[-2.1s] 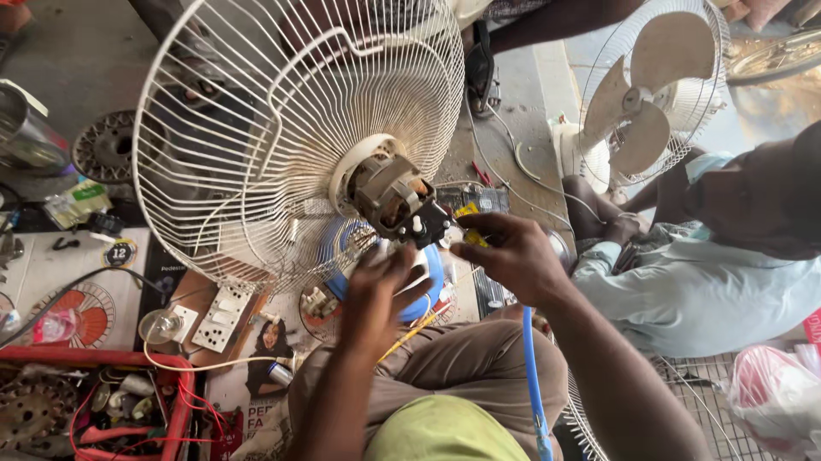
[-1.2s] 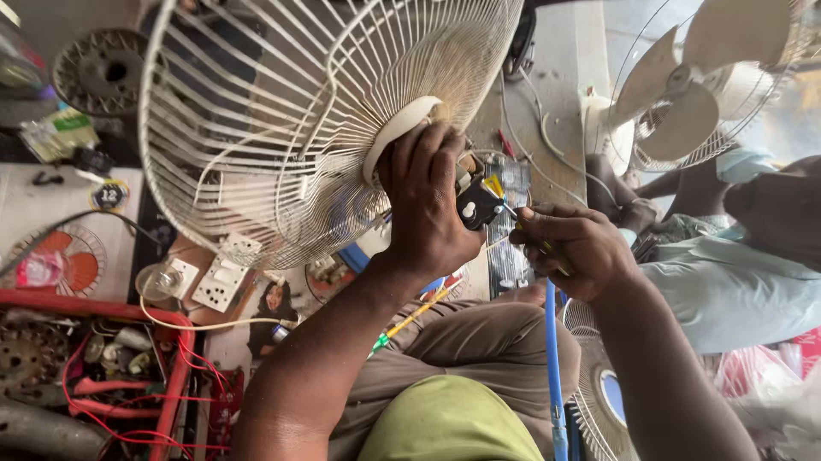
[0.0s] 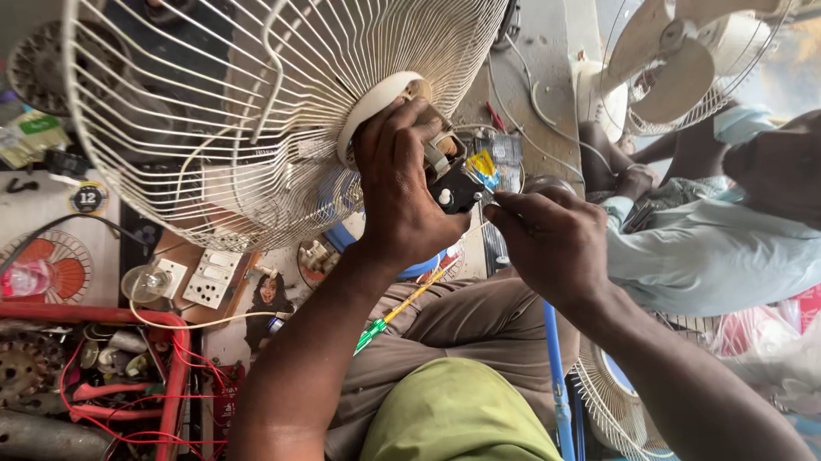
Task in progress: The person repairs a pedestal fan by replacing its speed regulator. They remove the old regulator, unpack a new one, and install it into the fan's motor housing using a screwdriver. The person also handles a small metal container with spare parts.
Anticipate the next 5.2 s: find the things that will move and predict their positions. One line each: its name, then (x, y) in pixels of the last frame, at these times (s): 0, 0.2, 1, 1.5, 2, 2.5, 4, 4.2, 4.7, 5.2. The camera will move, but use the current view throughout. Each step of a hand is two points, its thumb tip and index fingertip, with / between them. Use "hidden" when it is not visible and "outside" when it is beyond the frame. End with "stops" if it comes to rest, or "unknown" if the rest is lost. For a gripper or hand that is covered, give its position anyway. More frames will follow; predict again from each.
yellow-handled screwdriver: (495, 200) (493, 201) (500, 196) (495, 190) (496, 201) (494, 203) (522, 303) (458, 294) (405, 306) (407, 279)
off-white plastic regulator housing: (316, 259) (316, 259) (316, 259) (316, 259) (316, 259) (316, 259) hidden (317, 282) (356, 309) (359, 287)
left hand: (471, 191)/(434, 127) (472, 190)/(437, 131) (467, 189)/(435, 125) (462, 187)/(440, 123) (461, 197)/(440, 136) (460, 195)/(434, 142) (325, 249)/(306, 237) (323, 280)/(314, 264) (370, 337)/(359, 295) (320, 306)/(353, 282)
right hand: (494, 208)/(501, 197) (496, 213)/(503, 201) (498, 208)/(507, 194) (505, 192)/(501, 186) (499, 208)/(505, 198) (507, 213)/(505, 206) (505, 299)/(503, 292) (446, 315)/(458, 312) (383, 315)/(382, 303) (384, 302)/(381, 279)

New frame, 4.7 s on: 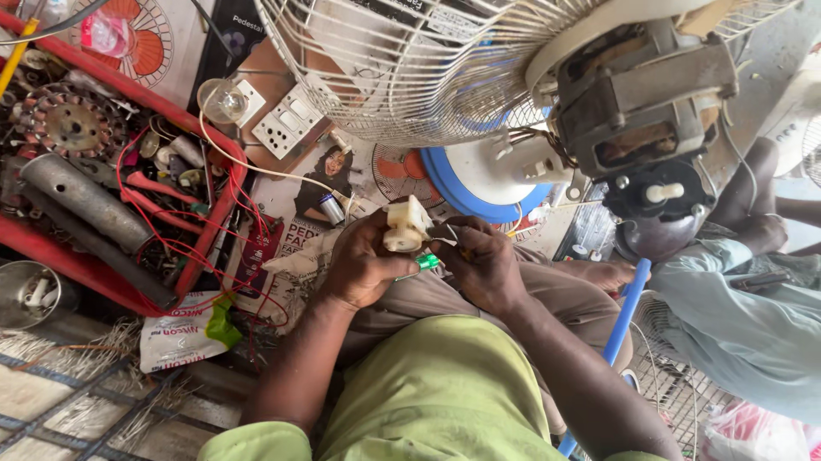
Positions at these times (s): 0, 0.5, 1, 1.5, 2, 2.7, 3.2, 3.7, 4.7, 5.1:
pedestal fan with white wire guard and exposed motor: (603, 26) (603, 26) (603, 26) (603, 26) (603, 26) outside outside outside outside outside
yellow-handled screwdriver: (459, 250) (480, 228) (504, 229) (458, 234) (492, 247) (546, 267) (533, 234) (527, 220) (543, 225) (566, 223)
off-white plastic regulator housing: (407, 224) (417, 209) (372, 147) hidden hidden hidden hidden hidden hidden hidden
left hand: (413, 264)/(420, 217) (382, 214)/(422, 202) (322, 94)/(379, 117) (440, 204)/(458, 209) (497, 225)/(513, 225) (641, 172)/(702, 28) (643, 150)/(651, 61) (650, 153)/(648, 53) (656, 157)/(665, 60) (556, 157)/(648, 63)
right hand: (434, 248)/(438, 235) (444, 239)/(453, 215) (471, 244)/(476, 229) (451, 240)/(448, 221) (503, 253)/(503, 235) (562, 212)/(554, 199) (574, 168)/(575, 160) (580, 154)/(601, 150) (574, 145)/(603, 143) (593, 178)/(611, 159)

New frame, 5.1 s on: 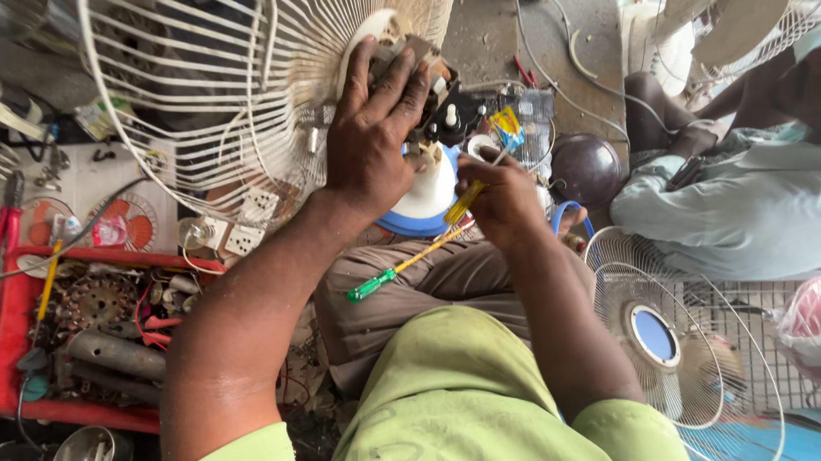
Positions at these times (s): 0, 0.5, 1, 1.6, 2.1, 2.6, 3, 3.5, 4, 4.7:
pedestal fan with white wire guard and exposed motor: (366, 32) (341, 65) (340, 66) (348, 64) (355, 67) (358, 64) (357, 59) (355, 61) (358, 57) (352, 67)
yellow-handled screwdriver: (468, 197) (496, 176) (500, 170) (490, 165) (485, 164) (476, 170) (487, 177) (480, 176) (474, 171) (505, 189)
left hand: (428, 155)/(427, 70) (437, 146)/(422, 61) (441, 144)/(422, 59) (425, 130)/(423, 59) (412, 112)/(429, 67) (420, 110)/(431, 66) (428, 111)/(431, 67) (421, 118)/(429, 69) stops
right hand: (462, 156)/(471, 139) (486, 192)/(494, 169) (486, 178)/(490, 159) (481, 157)/(487, 154) (474, 154)/(494, 155) (477, 173)/(477, 177) (475, 174)/(481, 166) (477, 162)/(485, 161) (475, 168)/(479, 174) (483, 158)/(479, 177)

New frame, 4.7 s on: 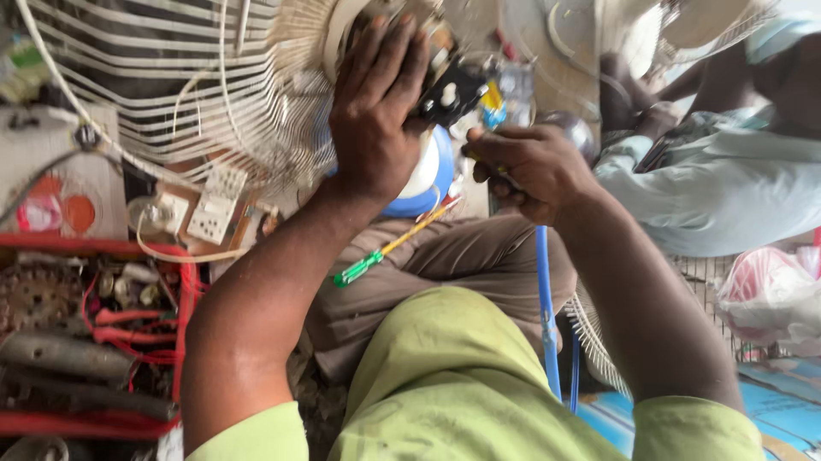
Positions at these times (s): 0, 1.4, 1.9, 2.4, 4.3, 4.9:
pedestal fan with white wire guard and exposed motor: (340, 28) (331, 78) (343, 29) (341, 36) (341, 39) (346, 15)
yellow-handled screwdriver: (498, 169) (449, 151) (469, 160) (477, 174) (455, 156) (434, 151)
left hand: (411, 94)/(424, 35) (478, 37)/(457, 71) (465, 35)/(457, 35) (470, 33)/(452, 48) (461, 43)/(452, 50) (451, 47)/(443, 48)
right hand: (476, 136)/(470, 156) (459, 166)/(457, 149) (461, 168)/(458, 143) (477, 146)/(475, 155) (464, 161)/(466, 166) (444, 176)/(439, 157)

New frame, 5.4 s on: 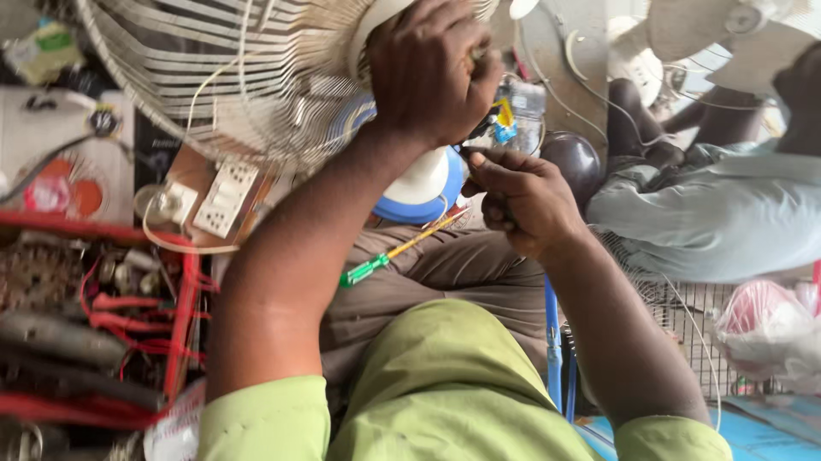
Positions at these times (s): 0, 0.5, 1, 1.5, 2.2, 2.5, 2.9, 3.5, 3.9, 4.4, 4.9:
pedestal fan with white wire guard and exposed motor: (367, 28) (390, 13) (390, 13) (390, 13) (382, 6) (379, 7) (379, 19) (381, 22) stops
yellow-handled screwdriver: (475, 164) (508, 252) (491, 265) (477, 250) (483, 159) (480, 157) (465, 162) (451, 219) (455, 203) (476, 214) (486, 201)
left hand: (496, 44)/(482, 33) (321, 206)/(313, 207) (347, 179)/(330, 180) (428, 239)/(434, 249) (442, 66)/(436, 47) (429, 64)/(438, 49) (427, 86)/(446, 67) (437, 87)/(452, 67) (439, 89)/(453, 68) (448, 101)/(449, 68) (449, 100)/(454, 73)
right hand: (479, 158)/(467, 165) (504, 278)/(504, 263) (468, 288)/(473, 281) (444, 253)/(435, 239) (445, 149)/(447, 137) (441, 150)/(442, 138) (426, 160)/(422, 163) (435, 159)/(421, 170) (445, 153)/(431, 168) (475, 229)/(478, 206) (473, 212)/(481, 188)

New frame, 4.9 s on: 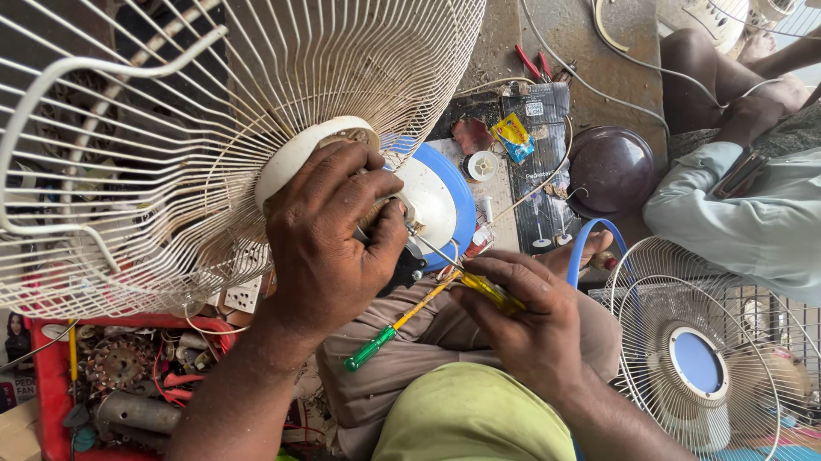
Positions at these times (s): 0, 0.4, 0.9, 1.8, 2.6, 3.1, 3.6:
pedestal fan with white wire guard and exposed motor: (295, 151) (300, 149) (303, 129) (307, 116) (308, 116) (307, 121) (310, 111)
yellow-handled screwdriver: (477, 283) (464, 279) (473, 239) (451, 236) (455, 234) (468, 245) (449, 232)
left hand: (396, 207)/(391, 183) (400, 201)/(390, 193) (405, 171)/(395, 168) (393, 161)/(388, 163) (393, 166)/(387, 165) (396, 162)/(391, 168) (437, 154)/(403, 141)
right hand: (464, 297)/(471, 269) (462, 269)/(459, 270) (466, 243)/(473, 228) (434, 238)/(437, 223) (446, 234)/(451, 213) (454, 225)/(441, 231) (455, 237)/(454, 218)

